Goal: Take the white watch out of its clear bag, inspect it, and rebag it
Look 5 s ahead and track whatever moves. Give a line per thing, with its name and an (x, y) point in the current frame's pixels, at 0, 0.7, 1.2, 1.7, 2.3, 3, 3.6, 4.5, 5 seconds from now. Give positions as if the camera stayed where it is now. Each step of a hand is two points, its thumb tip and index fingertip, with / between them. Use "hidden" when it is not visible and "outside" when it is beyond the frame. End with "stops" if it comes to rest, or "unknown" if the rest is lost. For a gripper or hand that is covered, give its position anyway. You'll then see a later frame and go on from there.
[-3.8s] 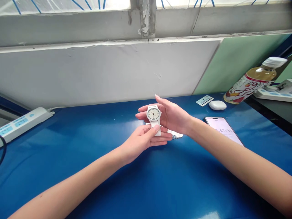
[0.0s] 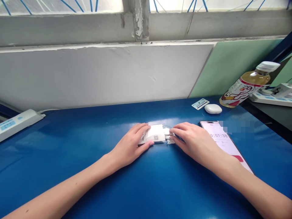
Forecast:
clear plastic bag with white card insert: (155, 134) (155, 135) (155, 135) (156, 135) (156, 135) (154, 136) (155, 135) (155, 136) (159, 139)
right hand: (173, 136)/(172, 138) (171, 141)/(163, 124) (169, 142)/(160, 126) (175, 133)/(168, 118) (169, 141)/(160, 129) (168, 136)/(165, 133) (166, 144)/(161, 132) (157, 149)/(157, 136) (171, 133)/(161, 126)

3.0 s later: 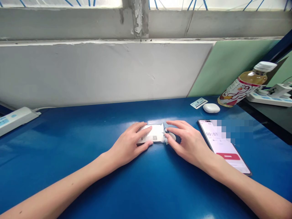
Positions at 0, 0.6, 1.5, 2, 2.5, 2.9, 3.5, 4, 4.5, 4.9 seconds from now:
white wristwatch: hidden hidden hidden hidden (157, 128) (165, 129) (158, 135) (161, 134) stops
clear plastic bag with white card insert: (153, 134) (154, 134) (154, 134) (158, 136) (159, 129) (164, 134) (159, 140) (161, 138) (161, 140) (162, 141)
left hand: (150, 141)/(152, 129) (150, 141)/(152, 129) (149, 141)/(154, 129) (149, 145)/(155, 129) (147, 141)/(155, 131) (151, 150)/(148, 117) (152, 153)/(154, 128) (151, 148)/(154, 131) (154, 161)/(155, 127) (154, 159)/(154, 127)
right hand: (167, 134)/(164, 131) (165, 143)/(160, 131) (156, 147)/(156, 135) (170, 131)/(160, 125) (173, 129)/(168, 126) (173, 123)/(169, 121) (165, 149)/(160, 128) (170, 153)/(164, 124) (170, 157)/(163, 125) (170, 154)/(161, 125)

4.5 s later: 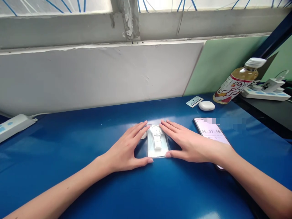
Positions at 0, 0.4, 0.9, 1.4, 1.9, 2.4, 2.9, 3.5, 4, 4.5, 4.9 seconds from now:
clear plastic bag with white card insert: (157, 141) (158, 141) (157, 139) (154, 138) (155, 143) (155, 139) (155, 138) (153, 137) (154, 135) (155, 138) (154, 135)
left hand: (151, 161)/(151, 127) (150, 160)/(150, 127) (150, 158)/(150, 127) (145, 149)/(150, 128) (147, 151)/(154, 133) (149, 151)/(147, 129) (149, 150)/(145, 127) (142, 142)/(146, 129) (144, 143)/(145, 125) (145, 146)/(147, 129) (145, 143)/(147, 127)
right hand: (167, 156)/(159, 126) (167, 153)/(157, 126) (167, 151)/(158, 127) (164, 145)/(159, 125) (165, 150)/(157, 130) (167, 144)/(163, 124) (170, 146)/(165, 123) (171, 136)/(165, 136) (172, 132)/(165, 118) (170, 149)/(162, 132) (168, 143)/(162, 128)

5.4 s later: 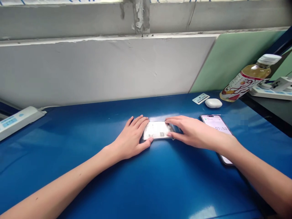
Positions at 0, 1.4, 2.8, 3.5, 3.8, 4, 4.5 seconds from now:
right hand: (168, 134)/(164, 125) (173, 130)/(164, 127) (169, 134)/(166, 133) (170, 132)/(169, 127) (173, 133)/(171, 125) (169, 134)/(166, 125) (175, 131)/(174, 124)

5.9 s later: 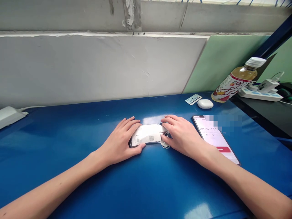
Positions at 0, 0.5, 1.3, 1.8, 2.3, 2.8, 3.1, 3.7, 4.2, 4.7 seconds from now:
white wristwatch: (165, 128) (167, 128) (170, 127) (176, 104) (151, 119) (146, 118) (143, 120) (144, 117) (144, 116) (147, 116)
left hand: (143, 145)/(142, 126) (142, 143)/(143, 125) (142, 142)/(142, 127) (143, 144)/(140, 117) (139, 133)/(143, 125) (147, 131)/(158, 139) (150, 136)/(160, 142) (149, 133)/(161, 143) (148, 131)/(159, 139) (149, 135)/(162, 142)
right hand: (161, 132)/(161, 128) (168, 132)/(168, 124) (171, 129)/(169, 126) (177, 110)/(175, 101) (143, 124)/(147, 119) (135, 107)/(137, 118) (141, 106)/(131, 115) (146, 102)/(131, 109) (146, 104)/(135, 107) (151, 100)/(137, 107)

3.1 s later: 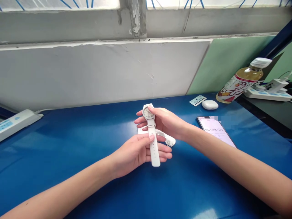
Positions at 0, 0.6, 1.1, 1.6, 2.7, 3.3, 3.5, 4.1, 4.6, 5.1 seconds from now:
white wristwatch: (150, 120) (150, 118) (151, 117) (153, 117) (150, 118) (158, 114) (158, 108) (148, 118) (151, 123) (152, 122)
left hand: (156, 135)/(167, 141) (156, 133)/(167, 142) (154, 131)/(165, 139) (156, 134)/(168, 141) (160, 139)/(168, 140) (160, 141)/(171, 142) (162, 145)/(169, 134) (154, 131)/(160, 130) (160, 136)/(167, 140) (160, 133)/(167, 143)
right hand: (147, 107)/(139, 115) (152, 103)/(139, 110) (152, 105)/(142, 108) (156, 101)/(144, 108) (142, 112)/(137, 115) (156, 102)/(147, 103) (161, 97)/(154, 97) (143, 112)/(149, 113) (148, 107)/(140, 110) (146, 111)/(137, 112)

